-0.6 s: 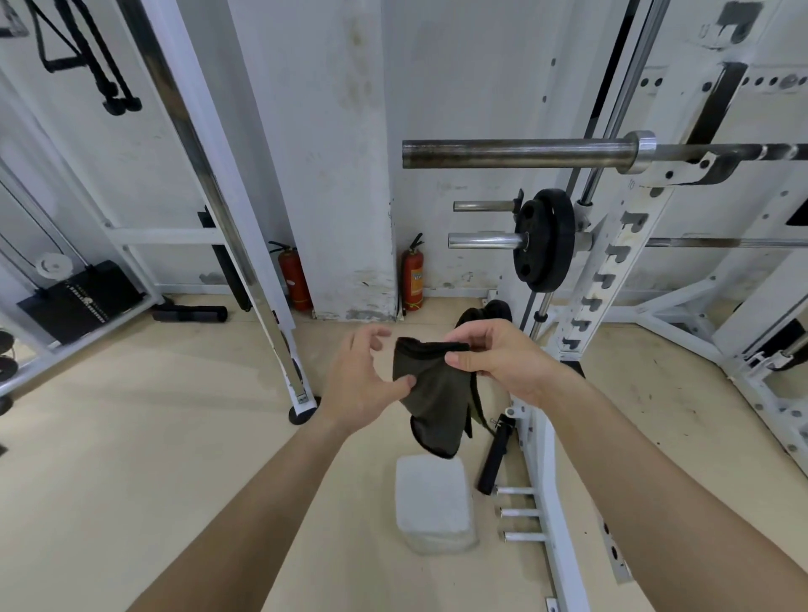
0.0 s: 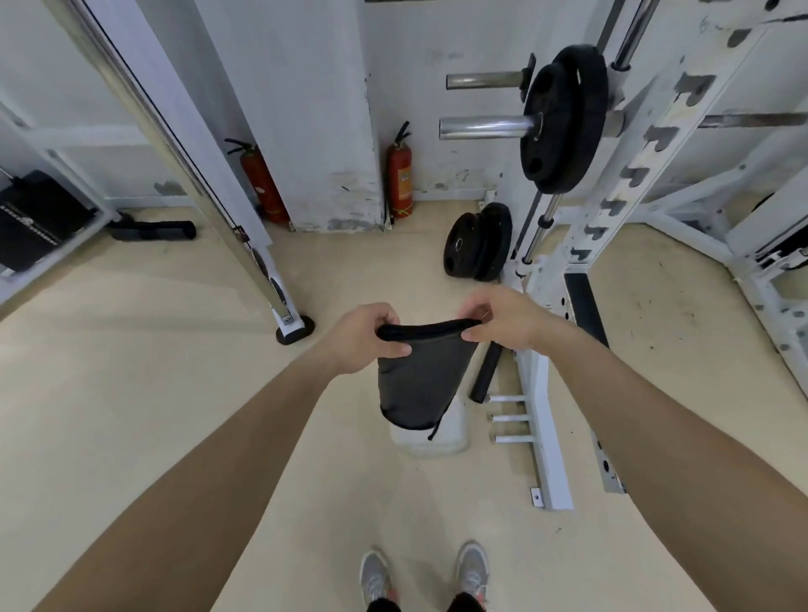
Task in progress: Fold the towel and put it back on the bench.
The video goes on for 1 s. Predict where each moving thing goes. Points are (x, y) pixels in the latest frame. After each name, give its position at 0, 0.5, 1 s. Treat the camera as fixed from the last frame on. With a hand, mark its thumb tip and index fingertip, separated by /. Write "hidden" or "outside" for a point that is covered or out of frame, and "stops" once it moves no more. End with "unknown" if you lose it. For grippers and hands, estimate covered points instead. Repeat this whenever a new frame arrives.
dark gray towel with black trim: (422, 372) (431, 354) (423, 407)
left hand: (406, 353)/(391, 337) (404, 370)/(412, 366) (413, 431)/(413, 426)
right hand: (465, 336)/(460, 328) (457, 368)/(449, 363) (447, 427)/(441, 420)

